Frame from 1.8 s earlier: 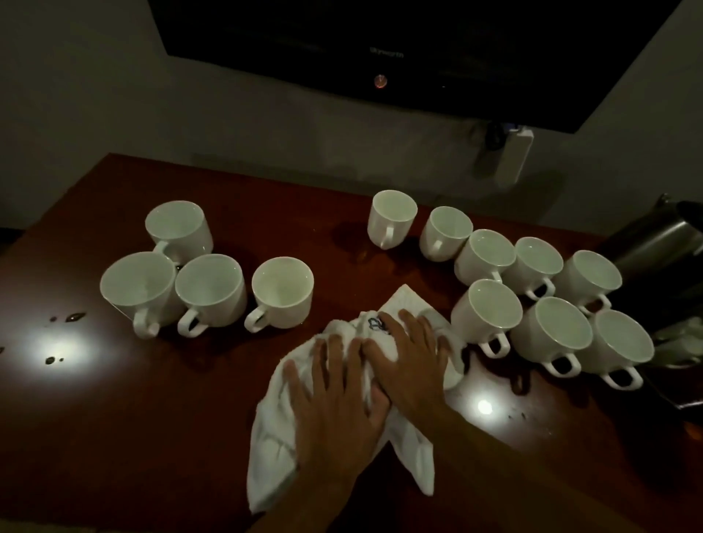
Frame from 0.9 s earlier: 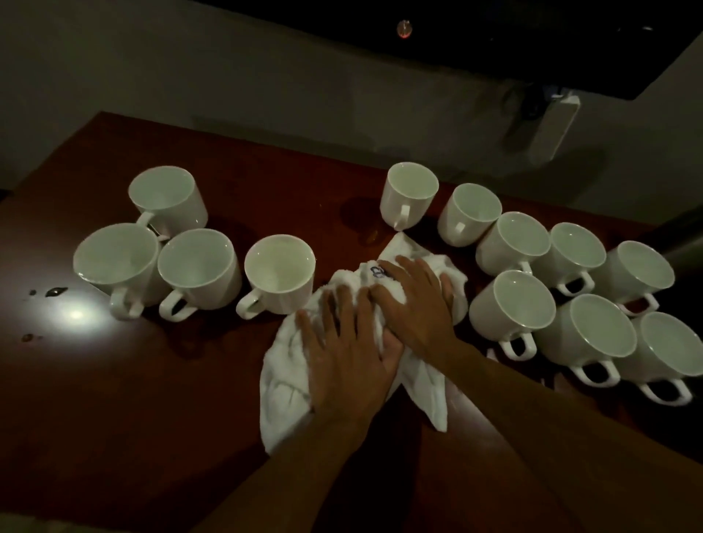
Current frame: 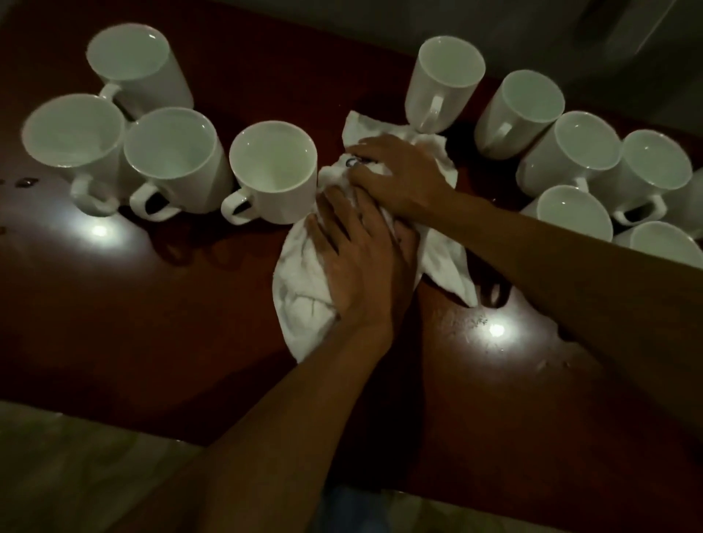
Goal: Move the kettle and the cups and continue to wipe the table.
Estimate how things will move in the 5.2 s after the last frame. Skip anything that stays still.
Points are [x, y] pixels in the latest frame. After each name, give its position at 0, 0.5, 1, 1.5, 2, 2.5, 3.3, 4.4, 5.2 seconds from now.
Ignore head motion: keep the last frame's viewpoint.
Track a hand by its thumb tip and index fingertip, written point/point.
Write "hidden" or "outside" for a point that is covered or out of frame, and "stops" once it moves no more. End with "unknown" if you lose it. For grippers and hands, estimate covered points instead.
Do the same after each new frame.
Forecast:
white towel with blue logo: [368, 225] [364, 226] [366, 232] [369, 220] [353, 209] [354, 204] [361, 283] [325, 333] [326, 344]
left hand: [400, 214]/[346, 187] [397, 203]/[341, 183] [391, 194]/[335, 180] [389, 176]/[335, 172] [376, 158]/[324, 154] [376, 156]/[327, 159] [397, 291]/[349, 251] [297, 353]/[315, 286] [163, 204]/[187, 65]
right hand: [350, 160]/[349, 143] [343, 150]/[339, 136] [331, 143]/[322, 133] [324, 130]/[312, 122] [306, 120]/[298, 106] [301, 118]/[283, 112] [349, 216]/[342, 187] [330, 337]/[392, 291] [194, 128]/[312, 84]

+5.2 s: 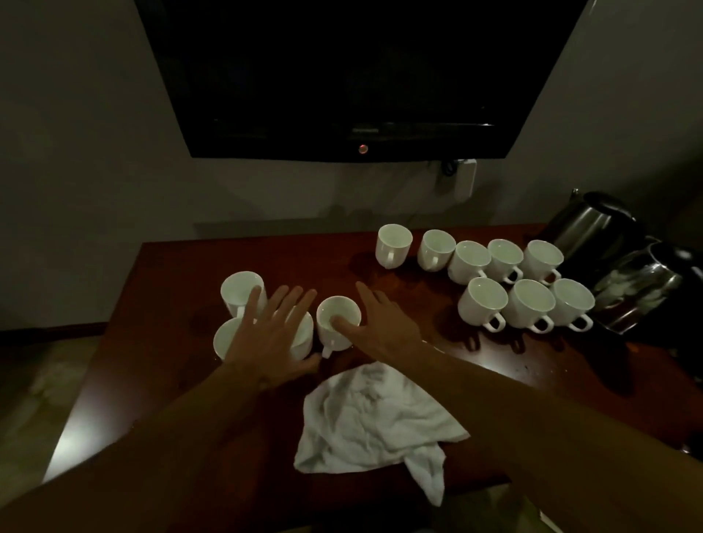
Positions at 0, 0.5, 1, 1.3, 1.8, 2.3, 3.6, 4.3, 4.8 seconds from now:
white mug: [337, 323] [332, 323] [345, 318] [384, 303] [433, 294] [439, 289] [440, 281] stops
white mug: [297, 335] [294, 333] [306, 327] [338, 310] [397, 291] [410, 288] [400, 280] stops
white mug: [243, 292] [243, 292] [243, 292] [243, 292] [243, 292] [243, 292] [245, 293] [251, 292] [299, 259]
left hand: [324, 355]/[309, 291] [312, 347]/[307, 284] [324, 339]/[311, 301] [359, 316]/[340, 284] [414, 297]/[391, 271] [425, 295]/[402, 271] [256, 296]/[229, 262] [249, 304]/[236, 273] [302, 261]/[291, 246]
right hand: [331, 316]/[360, 279] [311, 342]/[334, 282] [335, 335]/[344, 273] [373, 319]/[377, 260] [428, 311]/[418, 257] [435, 307]/[420, 256] [266, 306]/[259, 256] [254, 311]/[239, 276] [305, 275]/[290, 242]

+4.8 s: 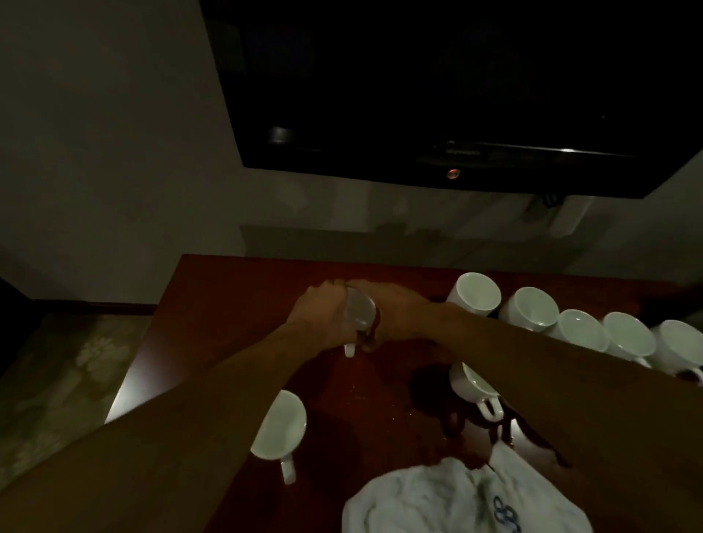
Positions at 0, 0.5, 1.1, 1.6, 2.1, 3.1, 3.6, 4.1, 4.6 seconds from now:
white mug: [356, 314] [425, 301] [435, 305] [427, 307] stops
white mug: [280, 428] [280, 428] [280, 428] [280, 428] [280, 428] [295, 421] [397, 389] [430, 386] [433, 385]
left hand: [361, 322]/[348, 296] [428, 316]/[414, 287] [432, 310]/[418, 279] [426, 317]/[395, 275] [300, 384]/[261, 344] [278, 419]/[251, 391] [369, 385]/[354, 356] [405, 369]/[385, 346] [391, 375]/[370, 350]
right hand: [362, 341]/[347, 290] [434, 319]/[419, 281] [441, 329]/[424, 286] [449, 327]/[432, 269] [338, 413]/[310, 342] [289, 451]/[283, 387] [395, 418]/[386, 355] [434, 412]/[420, 352] [432, 412]/[424, 341]

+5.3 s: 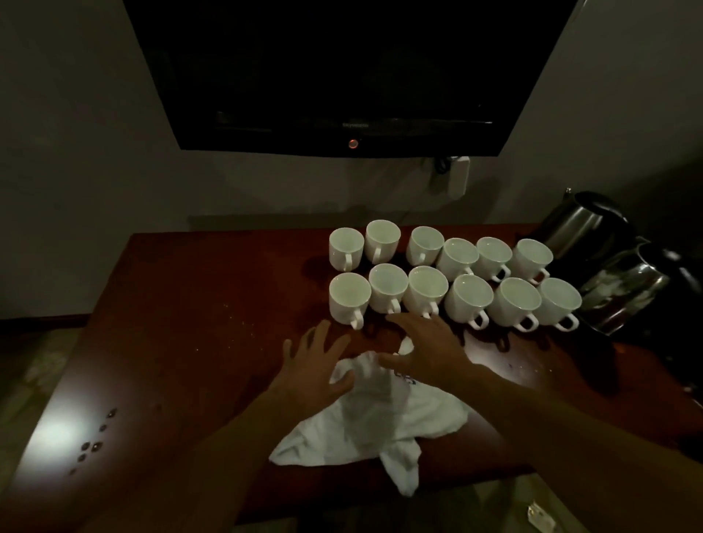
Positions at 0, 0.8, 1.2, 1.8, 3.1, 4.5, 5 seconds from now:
white towel with blue logo: [376, 415] [374, 401] [325, 411] [282, 392] [277, 300] [245, 297] [195, 379]
left hand: [354, 369]/[348, 331] [378, 408]/[369, 363] [302, 431]/[297, 382] [248, 385]/[251, 344] [246, 270]/[251, 245] [209, 281]/[209, 255] [129, 396]/[131, 355]
right hand: [373, 352]/[385, 314] [376, 380]/[391, 350] [299, 402]/[327, 365] [253, 356]/[285, 337] [258, 257]/[282, 251] [224, 267]/[241, 258] [146, 370]/[176, 345]

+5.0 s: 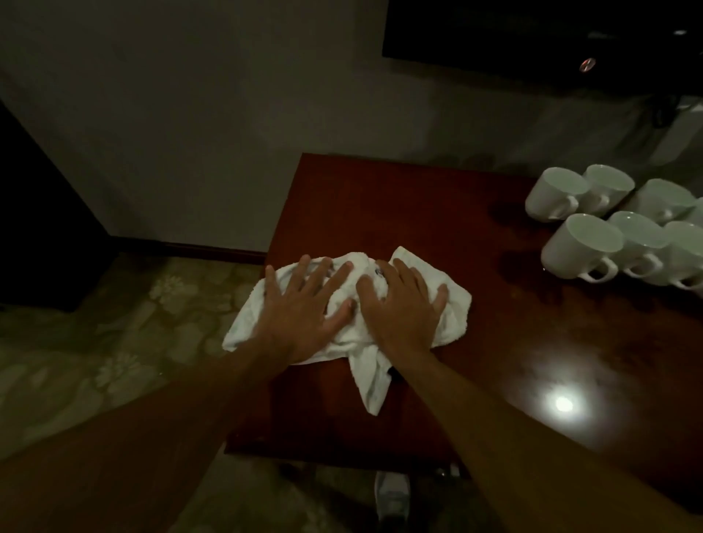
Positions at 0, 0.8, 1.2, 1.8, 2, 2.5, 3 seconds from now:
white towel with blue logo: [355, 313] [338, 354] [351, 258] [356, 177] [357, 180] [371, 258] [419, 344]
left hand: [349, 301]/[346, 260] [330, 339]/[334, 292] [344, 238]/[348, 207] [353, 160]/[351, 140] [354, 167]/[353, 143] [373, 246]/[385, 215] [429, 331]/[449, 290]
right hand: [364, 278]/[380, 261] [346, 314]/[366, 294] [358, 226]/[372, 220] [361, 146]/[369, 150] [361, 152]/[372, 154] [390, 237]/[409, 231] [453, 324]/[477, 320]

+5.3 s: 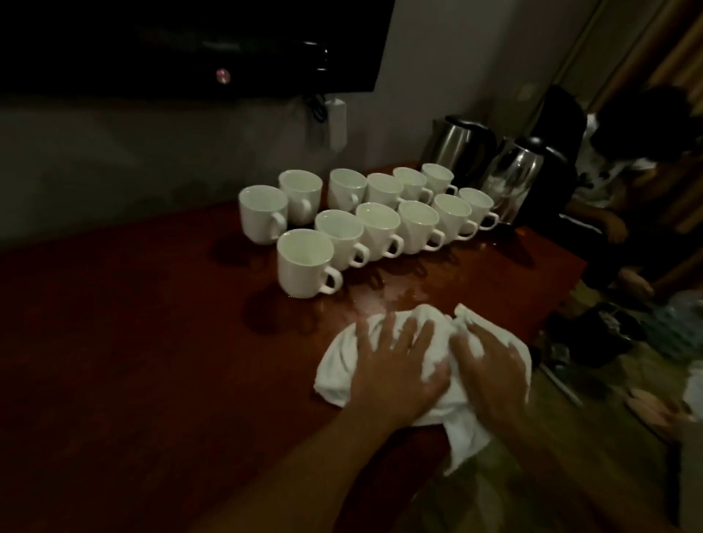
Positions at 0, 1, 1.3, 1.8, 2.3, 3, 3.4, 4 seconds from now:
white towel with blue logo: [426, 368] [199, 384] [180, 332] [169, 296] [179, 283] [189, 272] [192, 268] [164, 279]
left hand: [444, 366]/[430, 319] [194, 364]/[219, 311] [175, 314]/[206, 272] [168, 277]/[200, 246] [182, 265]/[217, 237] [196, 256]/[230, 233] [197, 251]/[233, 232] [160, 263]/[197, 237]
right hand: [459, 335]/[465, 321] [202, 349]/[260, 327] [174, 300]/[239, 289] [175, 263]/[235, 258] [190, 249]/[254, 252] [198, 240]/[261, 248] [199, 240]/[256, 245] [173, 252]/[221, 251]

